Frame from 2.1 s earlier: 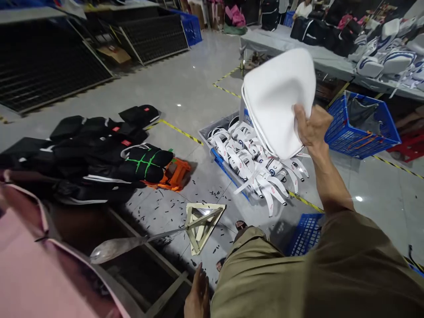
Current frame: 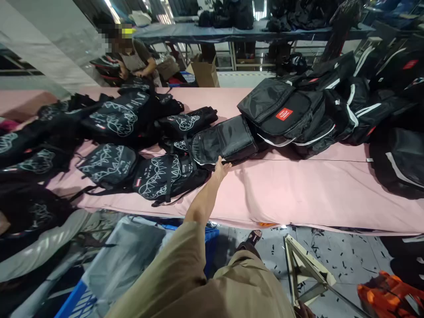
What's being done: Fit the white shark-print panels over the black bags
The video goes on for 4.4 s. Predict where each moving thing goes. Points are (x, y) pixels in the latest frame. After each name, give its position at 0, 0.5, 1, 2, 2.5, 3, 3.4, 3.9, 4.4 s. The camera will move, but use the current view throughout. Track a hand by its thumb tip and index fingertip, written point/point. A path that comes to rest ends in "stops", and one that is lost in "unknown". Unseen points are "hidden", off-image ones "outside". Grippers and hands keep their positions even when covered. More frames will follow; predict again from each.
white shark-print backpack with black lining: (224, 142) (226, 153) (239, 199) (292, 198) (286, 210) (291, 203) (330, 273) outside outside
left hand: (220, 155)/(225, 159) (223, 169)/(217, 177) (236, 216)/(236, 212) (264, 219)/(273, 212) (268, 235)/(271, 237) unknown

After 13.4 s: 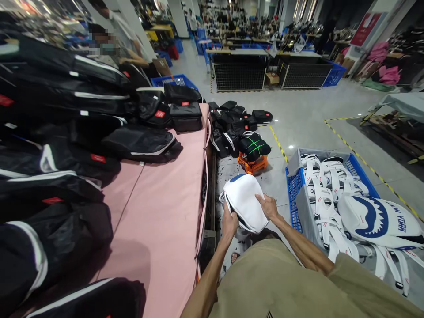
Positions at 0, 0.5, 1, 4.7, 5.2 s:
white shark-print backpack with black lining: (245, 202) (243, 174) (325, 131) hidden hidden
left hand: (234, 213)/(226, 198) (258, 229)/(226, 204) (272, 222)/(257, 210) outside outside
right hand: (256, 194)/(259, 204) (305, 172)/(301, 189) outside/(414, 142) (151, 277)/(173, 271) (170, 262)/(185, 263)

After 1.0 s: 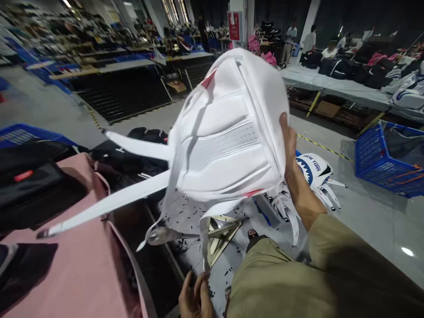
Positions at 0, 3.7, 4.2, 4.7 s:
right hand: (283, 113)/(268, 128) outside outside outside

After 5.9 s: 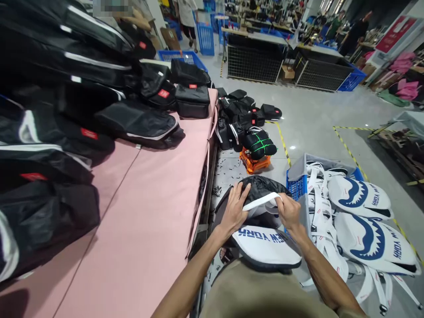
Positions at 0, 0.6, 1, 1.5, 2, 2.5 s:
white shark-print backpack with black lining: (260, 221) (250, 189) (255, 195) (260, 190) (253, 195) (242, 195)
left hand: (242, 207)/(249, 185) (242, 164)/(238, 172) (247, 176)/(245, 187) (247, 175)/(245, 185) (242, 176)/(238, 186) unknown
right hand: (277, 196)/(273, 201) (249, 158)/(256, 168) (255, 167)/(265, 176) (288, 174)/(286, 179) (269, 173)/(265, 181) (264, 172)/(270, 185)

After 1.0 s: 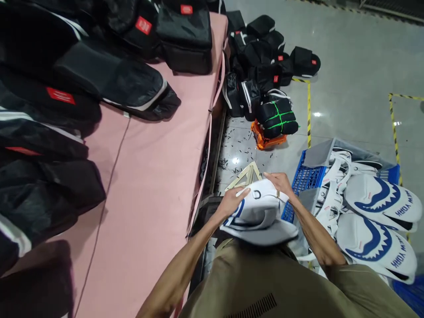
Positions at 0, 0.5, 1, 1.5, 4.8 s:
white shark-print backpack with black lining: (257, 212) (264, 203) (255, 206) (241, 205) (231, 226)
left hand: (249, 188)/(245, 197) (250, 184)/(247, 191) (244, 186)/(238, 193) unknown
right hand: (263, 173)/(274, 183) (305, 188)/(300, 187) (280, 183)/(273, 186) (274, 183)/(279, 197) (259, 160)/(268, 167)

